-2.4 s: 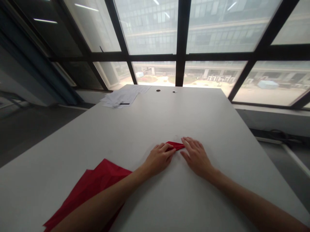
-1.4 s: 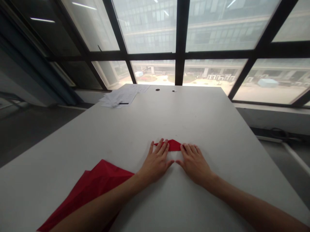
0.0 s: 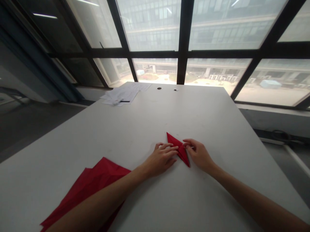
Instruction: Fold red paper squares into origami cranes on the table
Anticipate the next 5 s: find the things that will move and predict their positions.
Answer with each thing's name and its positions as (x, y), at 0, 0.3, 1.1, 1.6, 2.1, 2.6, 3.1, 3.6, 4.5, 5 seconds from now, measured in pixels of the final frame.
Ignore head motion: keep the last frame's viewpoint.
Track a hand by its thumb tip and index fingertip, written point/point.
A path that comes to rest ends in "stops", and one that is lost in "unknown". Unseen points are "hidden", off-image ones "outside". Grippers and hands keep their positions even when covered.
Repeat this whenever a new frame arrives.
red origami paper crane: (179, 148) (179, 148) (176, 147) (173, 146) (173, 146) (173, 146) (173, 144) (177, 143) stops
left hand: (176, 160)/(179, 155) (176, 160)/(179, 155) (174, 156)/(179, 149) (173, 155)/(178, 145) (174, 156)/(177, 144) (174, 158)/(177, 145) (177, 165)/(178, 145) (177, 163)/(179, 149) (181, 171)/(179, 150) (180, 199)/(175, 168)
right hand: (187, 145)/(183, 141) (187, 143)/(185, 140) (181, 154)/(174, 152) (184, 159)/(174, 156) (185, 164)/(174, 166) (187, 172)/(176, 176) (180, 153)/(175, 143) (180, 152)/(178, 145) (180, 152)/(178, 138) (178, 155)/(176, 142)

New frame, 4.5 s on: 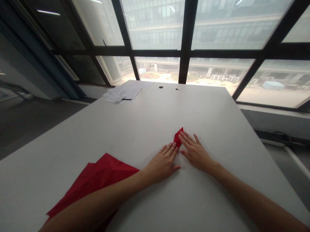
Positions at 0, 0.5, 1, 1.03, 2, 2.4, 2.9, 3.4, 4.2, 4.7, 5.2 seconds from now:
red origami paper crane: (178, 140) (178, 141) (178, 140) (178, 140) (184, 136) (180, 138) (181, 139) (184, 142) (186, 140) (182, 144) (183, 143)
left hand: (181, 168)/(180, 148) (180, 194)/(175, 165) (177, 157)/(177, 145) (177, 157)/(178, 145) (178, 146)/(175, 134) (180, 145)/(178, 140) (180, 147)/(177, 146) (179, 148)/(177, 150) (172, 147)/(177, 140) (173, 146)/(161, 130) (177, 152)/(182, 148)
right hand: (181, 150)/(179, 136) (179, 153)/(177, 140) (189, 142)/(186, 135) (188, 143)/(186, 135) (185, 140)/(185, 136) (181, 141)/(181, 140) (181, 144)/(183, 144) (182, 143)/(181, 140) (184, 142)/(183, 139) (180, 145)/(180, 142) (181, 143)/(180, 142)

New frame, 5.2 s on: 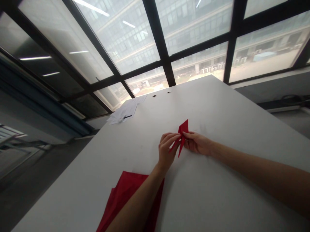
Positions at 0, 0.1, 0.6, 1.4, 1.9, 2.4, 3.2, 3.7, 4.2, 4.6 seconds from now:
red origami paper crane: (183, 132) (183, 132) (181, 135) (182, 133) (181, 136) (176, 132) (171, 133) stops
left hand: (181, 141)/(183, 136) (179, 141)/(182, 136) (175, 138)/(175, 134) (180, 139)/(180, 137) (179, 137)/(179, 142) (175, 134)/(178, 135) (175, 135)/(175, 137) (175, 135)/(176, 137) (176, 134)/(176, 137) (178, 135)/(178, 138)
right hand: (182, 132)/(182, 133) (182, 133)/(182, 132) (180, 137)/(178, 136) (180, 140)/(177, 137) (181, 136)/(179, 136) (183, 131)/(183, 132) (179, 139)/(180, 137) (178, 143)/(178, 142) (180, 140)/(179, 138) (182, 136)/(182, 138)

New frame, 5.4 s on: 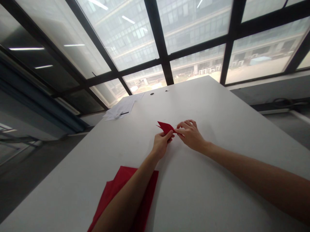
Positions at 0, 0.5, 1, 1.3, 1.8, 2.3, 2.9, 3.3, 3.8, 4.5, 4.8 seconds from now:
red origami paper crane: (167, 128) (168, 129) (170, 129) (171, 130) (172, 131) stops
left hand: (174, 131)/(174, 133) (174, 132)/(174, 135) (175, 134)/(176, 134) (177, 135)/(178, 137) (178, 137)/(177, 141) (179, 139)/(178, 141) (179, 139)/(179, 142) (180, 139)/(179, 143) (181, 139)/(179, 144) (175, 133)/(176, 135) (174, 133)/(175, 136)
right hand: (178, 132)/(175, 133) (175, 135)/(176, 136) (180, 128)/(181, 115) (178, 131)/(176, 125) (180, 131)/(178, 131) (177, 130)/(177, 133) (178, 128)/(177, 130) (178, 128)/(177, 129) (179, 126)/(178, 129) (176, 130)/(178, 133) (177, 130)/(178, 133)

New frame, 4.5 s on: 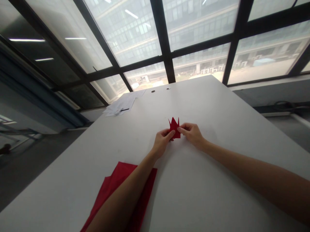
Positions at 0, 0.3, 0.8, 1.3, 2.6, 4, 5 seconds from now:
left hand: (175, 131)/(176, 133) (174, 131)/(175, 135) (176, 132)/(176, 136) (179, 135)/(179, 136) (170, 131)/(168, 129) (174, 131)/(174, 131) (174, 132)/(175, 131)

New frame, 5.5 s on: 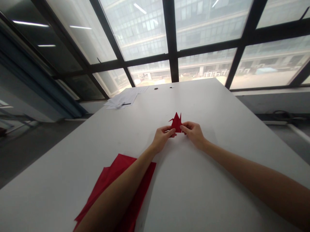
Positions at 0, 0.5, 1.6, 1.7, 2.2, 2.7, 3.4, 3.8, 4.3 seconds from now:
red origami paper crane: (176, 124) (175, 124) (175, 126) (175, 127) (176, 127) (178, 131) stops
left hand: (176, 129)/(177, 128) (175, 128)/(176, 130) (175, 129)/(176, 127) (175, 129)/(176, 126) (175, 128)/(171, 125) (177, 130)/(175, 127) (176, 129)/(176, 128) stops

